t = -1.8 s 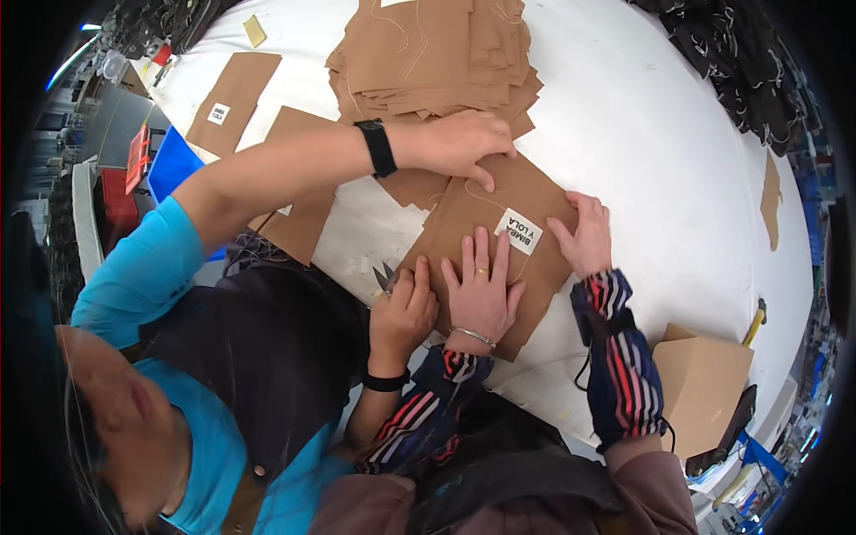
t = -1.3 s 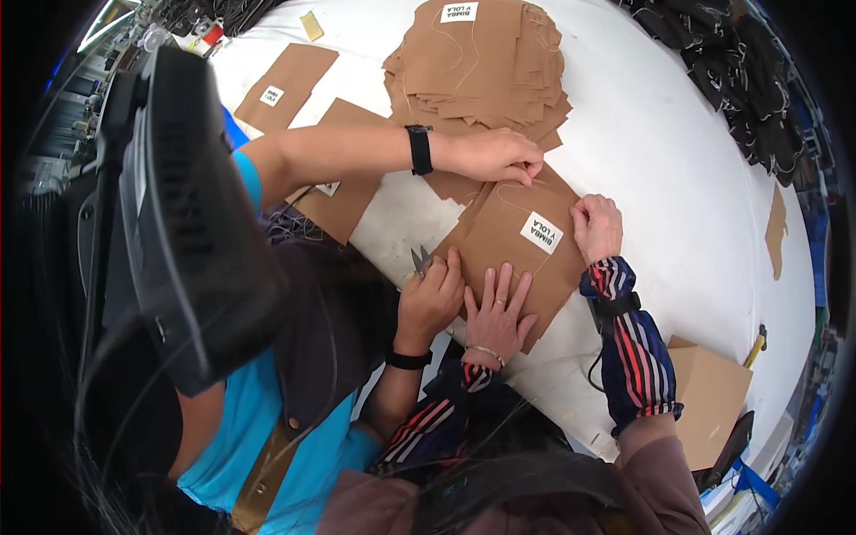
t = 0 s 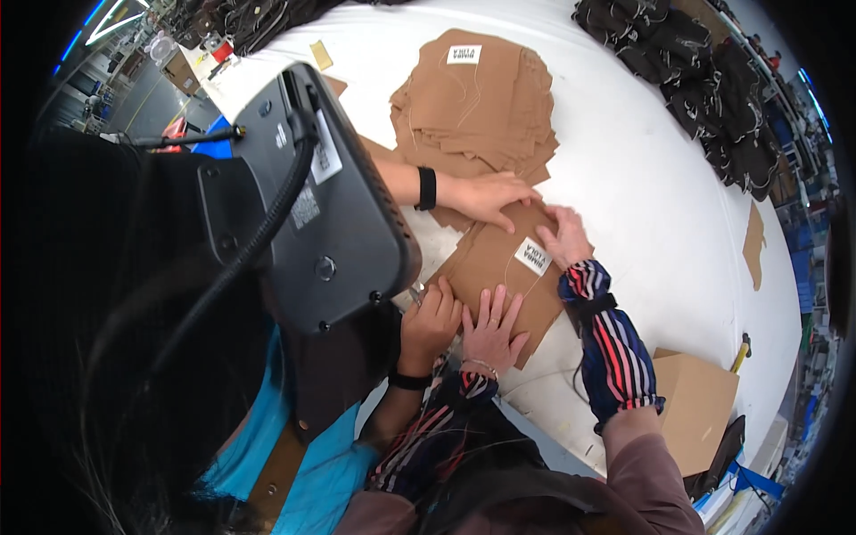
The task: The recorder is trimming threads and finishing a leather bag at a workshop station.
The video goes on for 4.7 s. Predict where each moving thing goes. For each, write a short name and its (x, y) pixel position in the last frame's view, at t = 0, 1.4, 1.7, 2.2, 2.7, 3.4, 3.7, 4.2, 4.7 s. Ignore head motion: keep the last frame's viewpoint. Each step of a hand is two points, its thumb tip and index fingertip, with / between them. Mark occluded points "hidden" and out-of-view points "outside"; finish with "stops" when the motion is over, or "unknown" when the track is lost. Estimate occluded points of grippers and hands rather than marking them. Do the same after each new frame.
brown fabric panel with white backing: (526, 274) (526, 274) (526, 274) (521, 279) (495, 282) (495, 293) (499, 291) (488, 297) (487, 301)
right hand: (544, 230)/(549, 212) (553, 246)/(562, 229) (551, 242)/(558, 235) (551, 247)/(556, 236) (518, 287)/(515, 286) (511, 291)/(510, 293) (502, 272)/(506, 273) (501, 275)/(503, 280) (527, 287)/(526, 267)

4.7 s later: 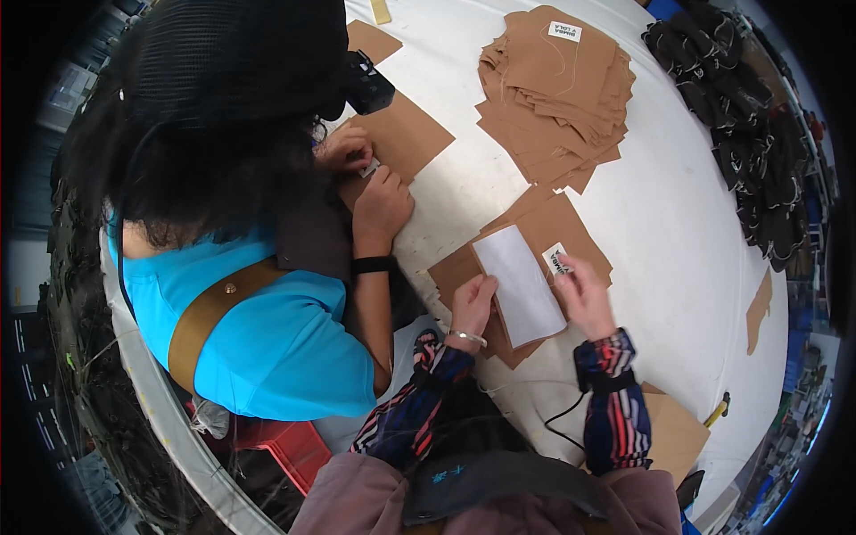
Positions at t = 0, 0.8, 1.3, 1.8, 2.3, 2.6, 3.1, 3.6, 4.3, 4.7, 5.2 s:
brown fabric panel with white backing: (519, 285) (480, 320) stops
left hand: (489, 278)/(492, 295) (445, 328)/(446, 331) (441, 326)/(421, 297) (472, 338)/(478, 308) (483, 295)/(497, 284) (550, 292)/(558, 278) (471, 340)/(492, 333) (444, 381)/(461, 376) (404, 404)/(421, 399) (423, 419)/(438, 406) (430, 438)/(442, 426)
right hand: (559, 282)/(561, 260) (495, 342)/(499, 310) (487, 341)/(497, 311) (549, 323)/(550, 314) (508, 336)/(512, 319) (613, 264)/(610, 254) (492, 381)/(490, 372) (468, 410)/(465, 403) (403, 438)/(406, 426) (425, 442)/(428, 434) (425, 468)/(429, 458)

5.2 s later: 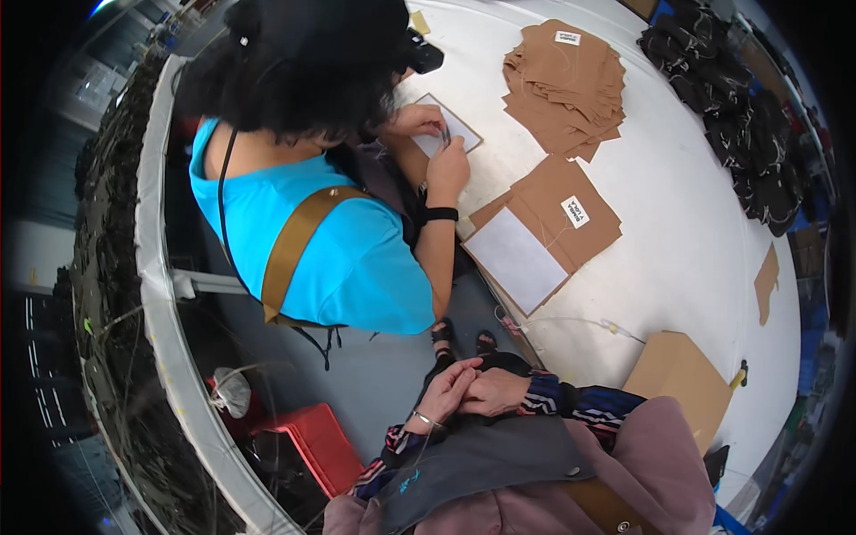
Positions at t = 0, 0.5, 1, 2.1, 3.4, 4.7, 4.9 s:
left hand: (470, 370)/(480, 362) (405, 388)/(416, 374) (259, 411)/(265, 399) (197, 300)/(203, 296) (198, 137)/(204, 134) (231, 8)/(240, 1) (252, 16)/(261, 11)
right hand: (463, 405)/(466, 399) (412, 411)/(414, 404) (273, 422)/(278, 417) (209, 245)/(216, 249) (219, 126)/(224, 125) (263, 68)/(269, 68) (278, 57)/(281, 59)

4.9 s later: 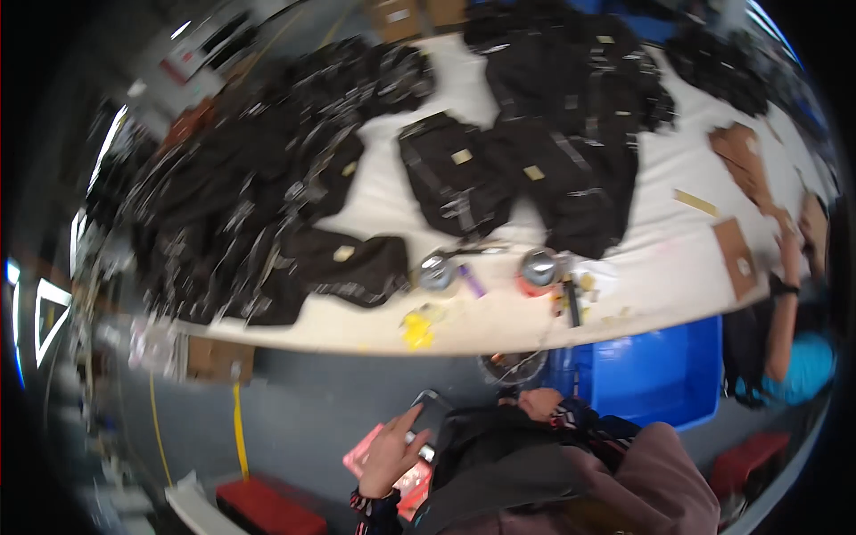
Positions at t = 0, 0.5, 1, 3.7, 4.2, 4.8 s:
left hand: (426, 435)/(417, 410) (385, 360)/(388, 333) (366, 366)/(371, 335) unknown

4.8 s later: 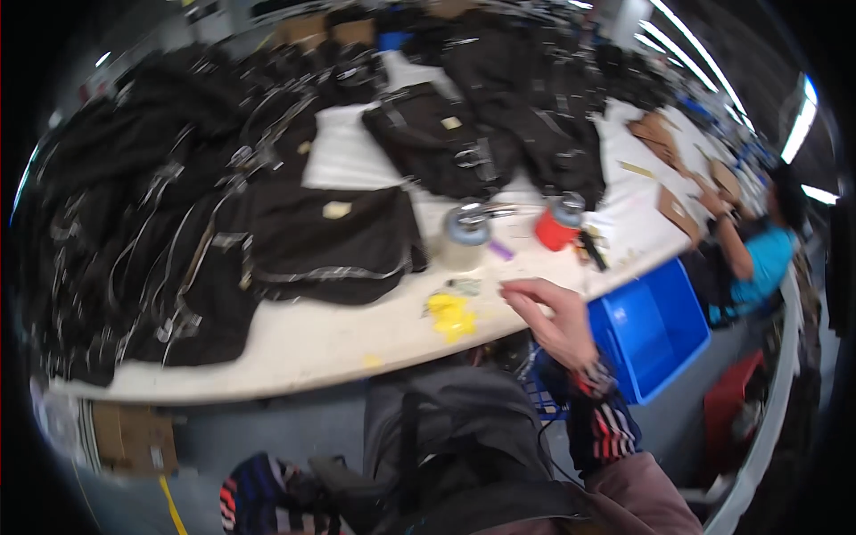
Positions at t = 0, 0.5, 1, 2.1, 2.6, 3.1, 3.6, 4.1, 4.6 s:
black zippered bag with gold tag: (334, 243) (334, 243) (328, 234) (301, 303) (310, 302) (330, 297) (328, 295) (325, 293) (315, 289)
left hand: (503, 493)/(537, 441) (436, 434)/(448, 412) (281, 280)/(260, 229) (237, 339)/(222, 320) (236, 340)/(226, 323) (248, 327)/(240, 308) (238, 338)/(239, 313) (237, 334)/(235, 311) (236, 333)/(232, 311)
right hand: (523, 306)/(514, 293) (525, 276)/(527, 283) (528, 276)/(529, 281) (528, 275)/(530, 280) (530, 275)/(532, 279) (528, 276)/(531, 279) (527, 276)/(530, 280) (528, 276)/(530, 281) (524, 271)/(526, 275)

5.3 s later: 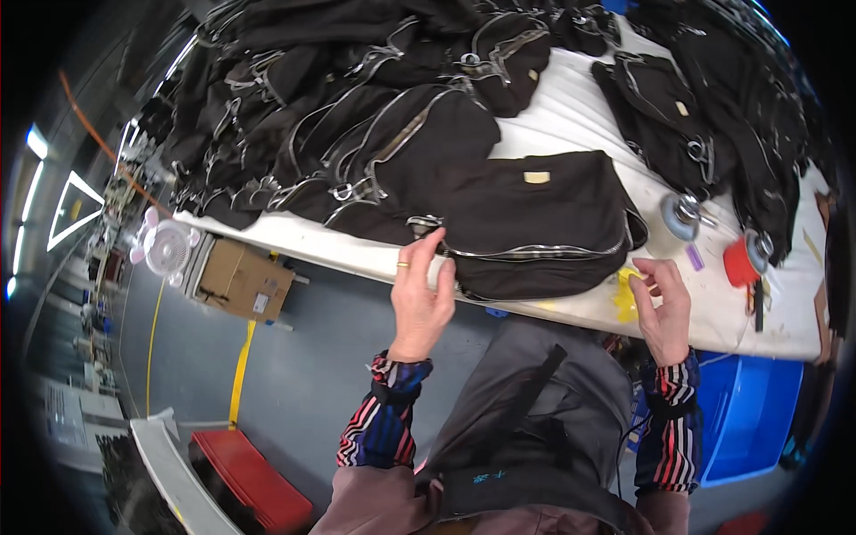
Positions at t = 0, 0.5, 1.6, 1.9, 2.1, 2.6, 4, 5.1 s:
black zippered bag with gold tag: (535, 223) (508, 221) (516, 438) (530, 432) (532, 418) (516, 387) (535, 381) (507, 396)
left hand: (443, 262)/(435, 231) (450, 246)/(418, 213) (533, 443)/(541, 441) (548, 441)/(556, 437) (541, 444)/(546, 434) (443, 380)/(452, 350) (501, 401)/(534, 369) (530, 424)/(548, 410)
right hand: (637, 283)/(641, 261) (527, 204)/(520, 192) (563, 383)/(566, 383) (573, 432)/(572, 407) (560, 434)/(554, 402) (536, 411)/(539, 390) (563, 419)/(559, 399) (564, 414)/(569, 400)

